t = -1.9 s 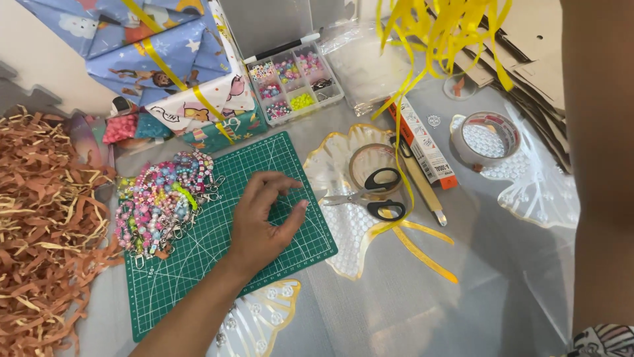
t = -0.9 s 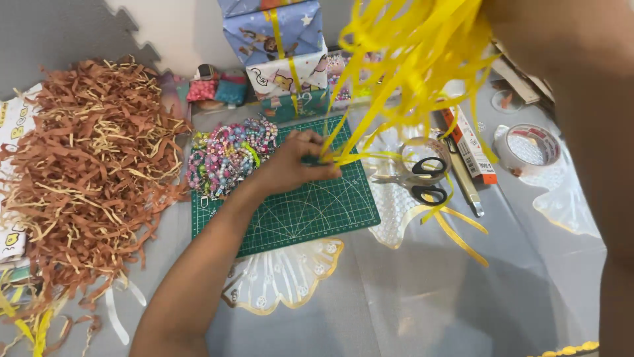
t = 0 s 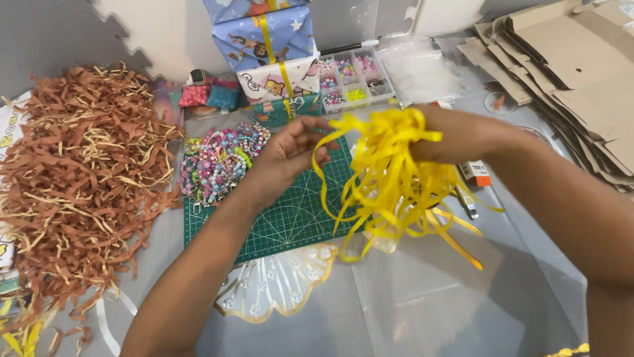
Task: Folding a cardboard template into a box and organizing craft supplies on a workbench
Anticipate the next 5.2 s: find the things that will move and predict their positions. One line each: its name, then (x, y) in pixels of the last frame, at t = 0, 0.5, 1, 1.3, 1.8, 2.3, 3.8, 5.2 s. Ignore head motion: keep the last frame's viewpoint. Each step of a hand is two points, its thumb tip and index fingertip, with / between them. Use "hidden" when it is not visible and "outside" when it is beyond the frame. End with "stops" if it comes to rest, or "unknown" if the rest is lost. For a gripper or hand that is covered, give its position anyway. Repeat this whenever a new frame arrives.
bundle of yellow ribbon: (394, 174) (428, 111) (455, 62) (468, 38) (437, 50) stops
orange and white cutter box: (477, 171) (477, 171) (477, 171) (477, 171) (477, 171) (451, 139) (462, 150) (462, 150)
left hand: (326, 153)/(329, 131) (313, 166)/(316, 147) (313, 166)/(318, 154) (314, 164)/(319, 153) (315, 163)/(319, 154) (307, 161)/(312, 151) (239, 240)/(243, 228) (195, 220)/(195, 206)

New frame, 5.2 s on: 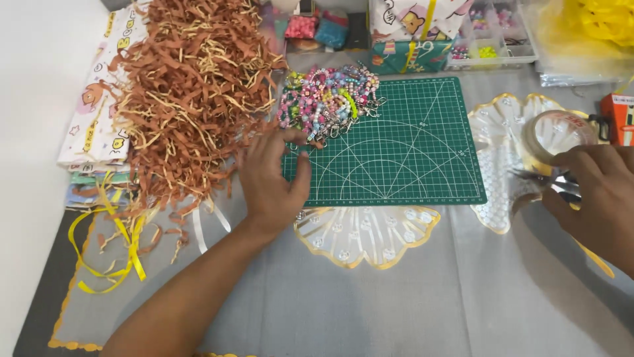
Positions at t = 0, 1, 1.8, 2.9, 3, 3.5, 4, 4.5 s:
pile of beaded keychains: (327, 99) (327, 99) (327, 99) (343, 95) (336, 94) (333, 96) (339, 102) (339, 102)
left hand: (305, 157)/(308, 143) (308, 135)/(304, 138) (265, 129)/(267, 124) (324, 82)/(331, 75) (311, 77)/(319, 74) (287, 81)/(294, 72) (367, 125)/(353, 78) (279, 68)/(286, 70)
right hand: (542, 185)/(553, 166) (336, 144)/(338, 134) (341, 130)/(348, 126) (366, 91)/(361, 95) (350, 110)/(357, 99) (368, 118)/(378, 117) (376, 73)/(379, 73) (373, 103)/(382, 96)

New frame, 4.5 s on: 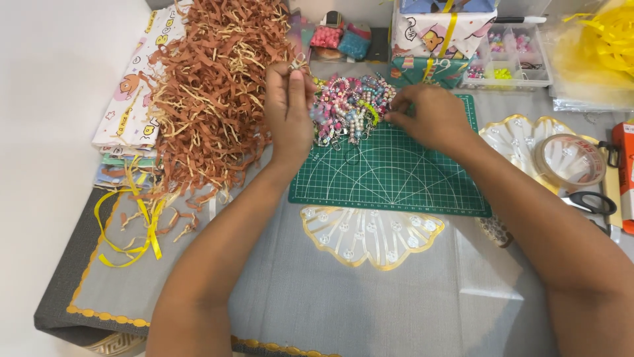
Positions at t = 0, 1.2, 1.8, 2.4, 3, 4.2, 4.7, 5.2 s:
small bunch of beaded keychains: hidden hidden hidden (371, 140) (354, 162) (362, 131) (321, 135) (284, 117)
left hand: (299, 74)/(305, 77) (339, 108)/(342, 105) (361, 120)/(363, 113) (375, 106)/(371, 119) (375, 104)/(378, 125) (348, 89)/(347, 100) (314, 74)/(323, 86) (253, 45)/(270, 53)
right hand: (385, 114)/(394, 108) (397, 125)/(399, 119) (414, 93)/(409, 91) (419, 111)/(405, 112) (389, 100)/(391, 95) (365, 108)/(376, 103) (368, 118)/(375, 102) (375, 123)/(376, 120)

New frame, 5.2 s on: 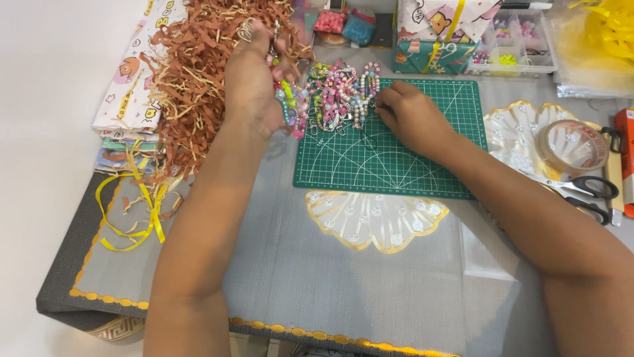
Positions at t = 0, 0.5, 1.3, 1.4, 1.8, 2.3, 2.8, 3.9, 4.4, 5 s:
pile of beaded keychains: (342, 96) (327, 91) (380, 85) (379, 84) (386, 99) stops
small bunch of beaded keychains: (289, 101) (286, 100) (276, 103) (278, 94) (254, 76) (103, 47) (235, 78) (375, 91) (372, 83) (364, 69)
left hand: (260, 26)/(276, 35) (241, 13)/(251, 21) (244, 38)/(254, 48) (245, 25)/(253, 38) outside/(218, 15) outside outside/(208, 8) (351, 30)/outside (343, 55)/(357, 50) (296, 97)/(291, 106)
right hand: (380, 111)/(381, 108) (347, 102)/(351, 84) (359, 116)/(348, 101) (354, 117)/(341, 97) (320, 134)/(312, 109) (329, 71)/(335, 69) (291, 65)/(306, 78) (353, 50)/(361, 50) (374, 47)/(371, 39) (362, 13)/(360, 14)

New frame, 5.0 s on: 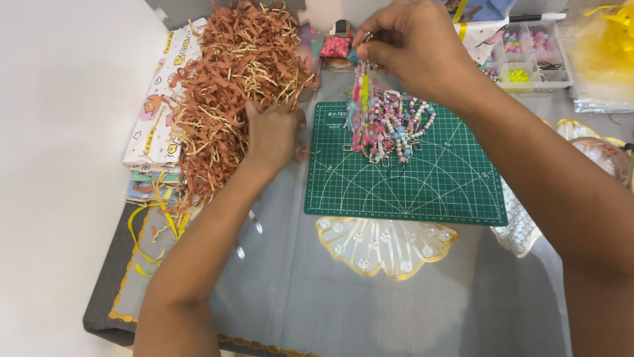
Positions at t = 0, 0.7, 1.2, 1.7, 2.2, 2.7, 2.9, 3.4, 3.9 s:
pile of beaded keychains: (398, 124) (398, 124) (385, 126) (356, 120) (360, 120) (358, 109) (360, 115) stops
small bunch of beaded keychains: (364, 104) (349, 124) hidden hidden hidden hidden hidden hidden hidden
left hand: (304, 124)/(299, 133) (288, 148)/(283, 128) (359, 134)/(362, 109) (353, 154)/(356, 120) (352, 141)/(344, 108) (356, 140)/(355, 105) (363, 147)/(362, 106) (437, 233)/(468, 222) (459, 241)/(474, 222)
right hand: (359, 52)/(358, 53) (358, 171)/(353, 148) (413, 137)/(414, 106) (350, 151)/(358, 112) (375, 157)/(379, 118) (351, 165)/(365, 117) (392, 184)/(406, 135) outside outside

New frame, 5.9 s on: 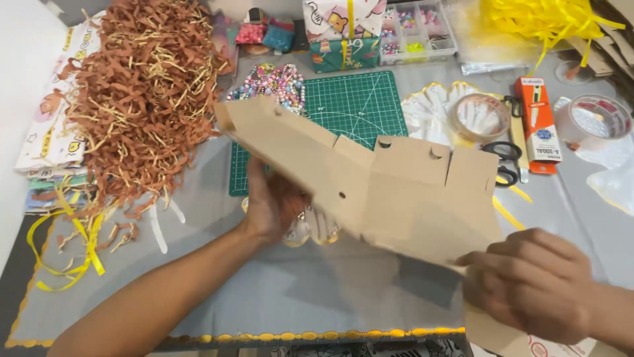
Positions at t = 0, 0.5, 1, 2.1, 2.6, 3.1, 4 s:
brown cardboard box template: (371, 193) (337, 177) (344, 202) (363, 202) (361, 201) (358, 200) (406, 198)
left hand: (257, 154)/(309, 149) (269, 156)/(260, 124) (268, 128)/(243, 91) (270, 134)/(264, 120) (268, 133)/(264, 120) (265, 132)/(260, 121) (327, 168)/(323, 143)
right hand: (488, 276)/(474, 263) (370, 280)/(372, 260) (390, 179)/(387, 159) (400, 145)/(398, 149) (406, 145)/(398, 139) (399, 152)/(399, 137) (443, 147)/(458, 156)

